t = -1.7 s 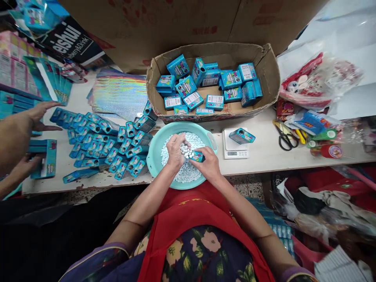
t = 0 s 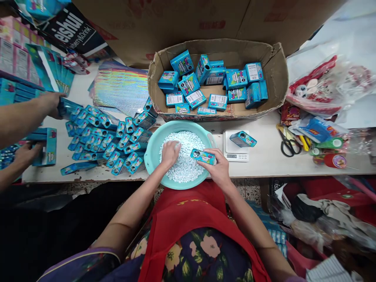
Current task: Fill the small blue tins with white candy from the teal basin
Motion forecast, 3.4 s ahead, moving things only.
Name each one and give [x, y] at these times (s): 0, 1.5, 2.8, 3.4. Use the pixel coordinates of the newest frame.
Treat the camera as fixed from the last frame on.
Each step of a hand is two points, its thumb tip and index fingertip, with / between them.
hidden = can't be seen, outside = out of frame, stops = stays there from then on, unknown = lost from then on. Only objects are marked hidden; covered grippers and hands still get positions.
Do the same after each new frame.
small blue tin: [203, 157] [196, 158] [196, 157] [232, 172]
left hand: [182, 143]/[181, 143] [183, 137]/[184, 142] [196, 152]/[194, 150] [184, 148]/[183, 148]
right hand: [198, 161]/[204, 152] [188, 162]/[193, 154] [191, 159]/[195, 151] [227, 174]/[233, 168]

